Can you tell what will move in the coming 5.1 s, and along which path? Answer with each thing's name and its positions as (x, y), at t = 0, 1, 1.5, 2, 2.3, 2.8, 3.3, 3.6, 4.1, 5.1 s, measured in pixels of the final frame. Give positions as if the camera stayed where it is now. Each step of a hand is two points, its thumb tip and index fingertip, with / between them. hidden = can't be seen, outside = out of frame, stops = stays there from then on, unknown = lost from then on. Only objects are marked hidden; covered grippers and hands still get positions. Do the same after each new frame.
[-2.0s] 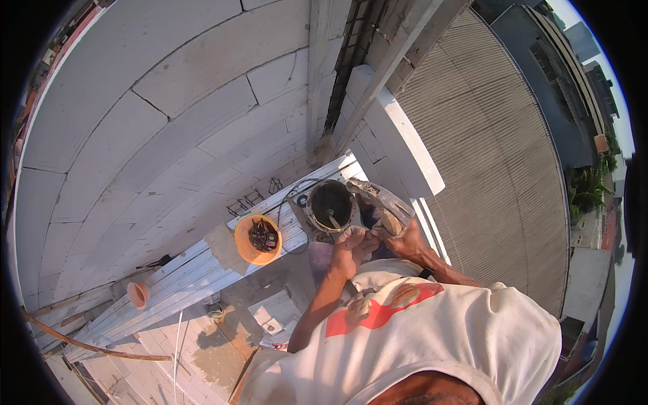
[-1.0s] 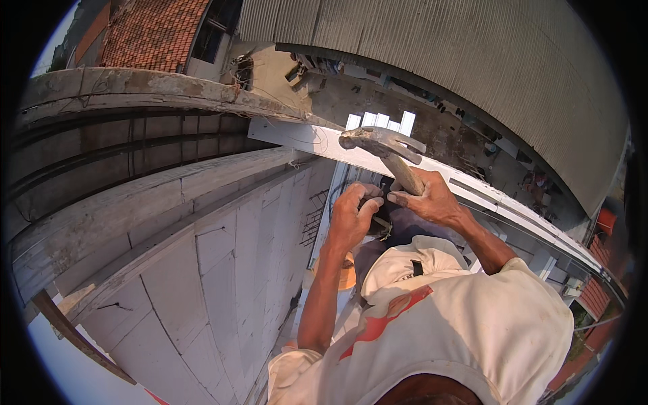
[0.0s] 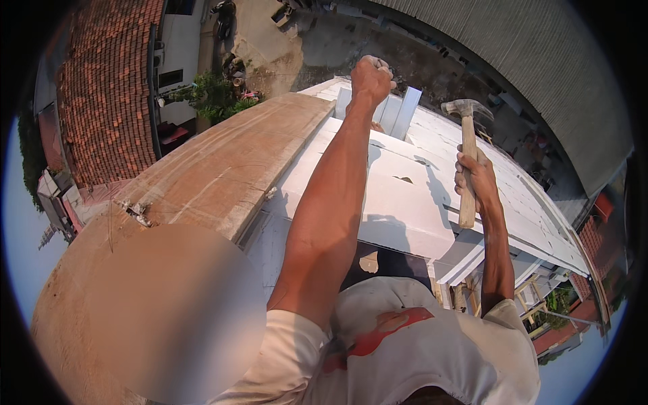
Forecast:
claw hammer with wooden handle: (469, 144) (433, 125) (419, 126) (356, 109) (328, 96) (320, 94) (326, 96) (318, 84) (317, 86) (320, 98)
left hand: (385, 69)/(385, 70) (298, 108)/(296, 110) (300, 116)/(299, 116) (301, 114)/(301, 116) (301, 114)/(302, 115) (301, 117)/(301, 117) (305, 114)/(303, 116) stops
right hand: (460, 154)/(459, 149) (431, 142)/(441, 133) (419, 151)/(429, 133) (375, 134)/(371, 111) (349, 119)/(340, 96) (337, 115)/(329, 92) (346, 117)/(338, 95) (339, 109)/(332, 84) (338, 110)/(330, 86) (340, 111)/(331, 90)

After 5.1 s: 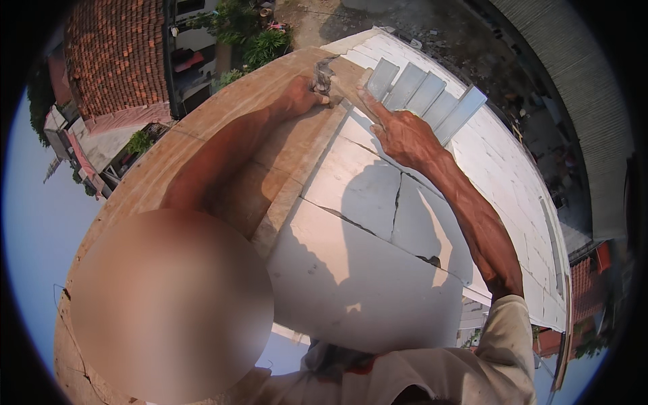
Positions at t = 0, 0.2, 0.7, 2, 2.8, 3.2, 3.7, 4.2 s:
claw hammer with wooden handle: (346, 91) (352, 50) (361, 46) (349, 96) (353, 110) (344, 102) (445, 145) (531, 344)
left hand: (325, 98)/(322, 99) (326, 100)/(323, 102) (324, 102)/(323, 102) (313, 94)/(319, 79) (314, 88)/(315, 77) (311, 87)/(315, 80) outside unknown
right hand: (375, 121)/(367, 80) (377, 104)/(375, 55) (375, 102)/(388, 52) (373, 133)/(364, 92) (379, 143)/(369, 105) (381, 142)/(365, 102) (435, 196)/(449, 176) (443, 367)/(469, 344)

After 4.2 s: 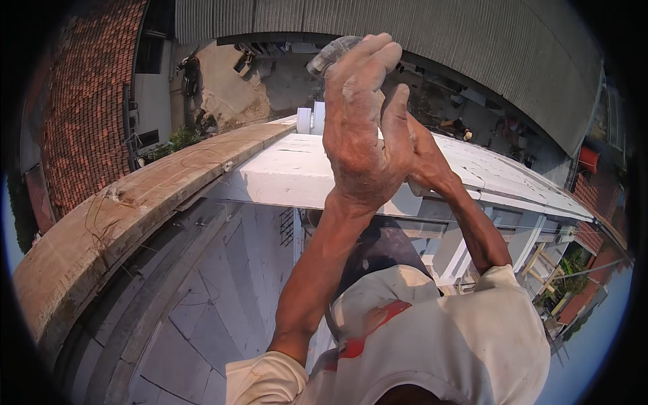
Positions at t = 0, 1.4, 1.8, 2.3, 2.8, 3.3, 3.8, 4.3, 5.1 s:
claw hammer with wooden handle: (334, 56) (443, 264) (453, 268) (464, 272) (460, 273) (458, 274) (465, 295) (467, 257) (340, 169)
left hand: (402, 91)/(399, 54) (206, 369)/(188, 387) (209, 361)/(188, 377) (207, 365)/(188, 379) (368, 294)/(343, 275) (399, 288)/(383, 268) (399, 278)/(387, 266) (418, 284)/(397, 269) (419, 276)/(406, 271)
right hand: (381, 145)/(385, 129) (440, 253)/(447, 254) (454, 274)/(459, 276) (458, 277)/(461, 279) (454, 278)/(457, 278) (447, 288)/(452, 285) (457, 302)/(457, 305) (467, 263)/(468, 264) (353, 178)/(350, 160)

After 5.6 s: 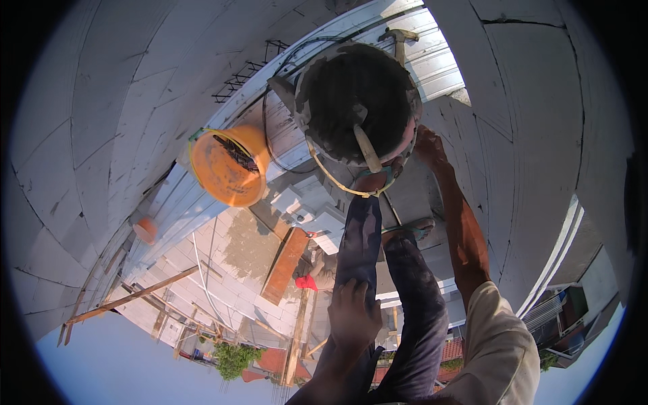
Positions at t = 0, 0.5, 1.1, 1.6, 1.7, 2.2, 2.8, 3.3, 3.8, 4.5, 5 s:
pointed mortar trowel: (362, 132) (362, 132) (374, 119) (383, 108) (366, 107) (361, 122) (353, 145) (461, 248) (564, 228) (562, 229) (525, 232)
left hand: (376, 303)/(365, 285) (378, 288)/(365, 272) (374, 275)/(363, 258) (382, 291)/(372, 276) (379, 293)/(368, 278) (383, 294)/(370, 281) (375, 291)/(365, 277) (373, 284)/(363, 273) stops
right hand: (415, 139)/(416, 130) (371, 135)/(377, 109) (354, 125)/(357, 119) (389, 129)/(391, 125) (382, 137)/(384, 134) (371, 129)/(372, 126) (381, 171)/(385, 155) (446, 289)/(449, 276) (521, 270)/(542, 256) (521, 275)/(530, 266) (488, 266)/(505, 259)

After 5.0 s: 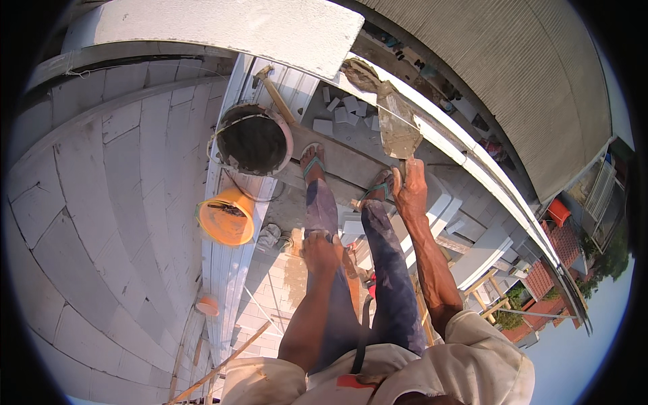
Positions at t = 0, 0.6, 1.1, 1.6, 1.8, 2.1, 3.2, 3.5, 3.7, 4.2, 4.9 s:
pointed mortar trowel: (398, 124) (277, 145) (272, 145) (285, 166) (333, 152) (422, 117) (266, 128) (267, 139) (271, 146) (275, 162) (450, 146)
right hand: (398, 171)/(405, 155) (300, 151)/(299, 143) (286, 157)/(287, 152) (318, 177)/(318, 168) (374, 184)/(374, 168) (441, 170)/(447, 147) (281, 139)/(283, 136) (283, 152)/(284, 151) (286, 156)/(286, 154) (304, 169)/(303, 159) (468, 194)/(476, 176)

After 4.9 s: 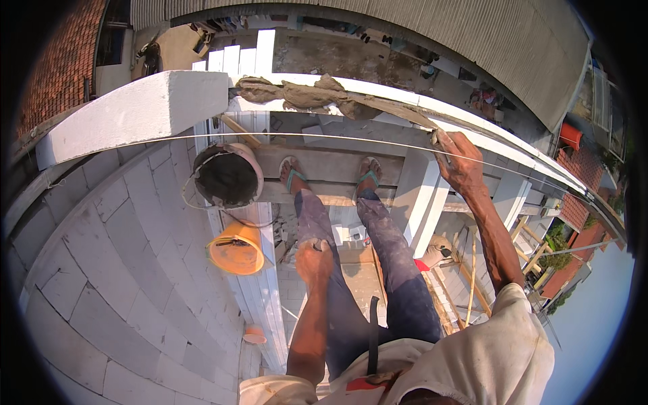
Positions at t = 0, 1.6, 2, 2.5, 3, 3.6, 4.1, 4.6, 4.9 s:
pointed mortar trowel: (397, 110) (232, 156) (247, 172) (243, 192) (387, 136) (462, 128) (259, 171) (252, 173) (249, 174)
right hand: (440, 153)/(437, 130) (246, 159)/(248, 157) (262, 176)/(263, 174) (267, 187)/(262, 179) (429, 170)/(428, 150) (486, 174)/(488, 153) (286, 179)/(285, 168) (255, 170)/(256, 168) (265, 180)/(267, 177)

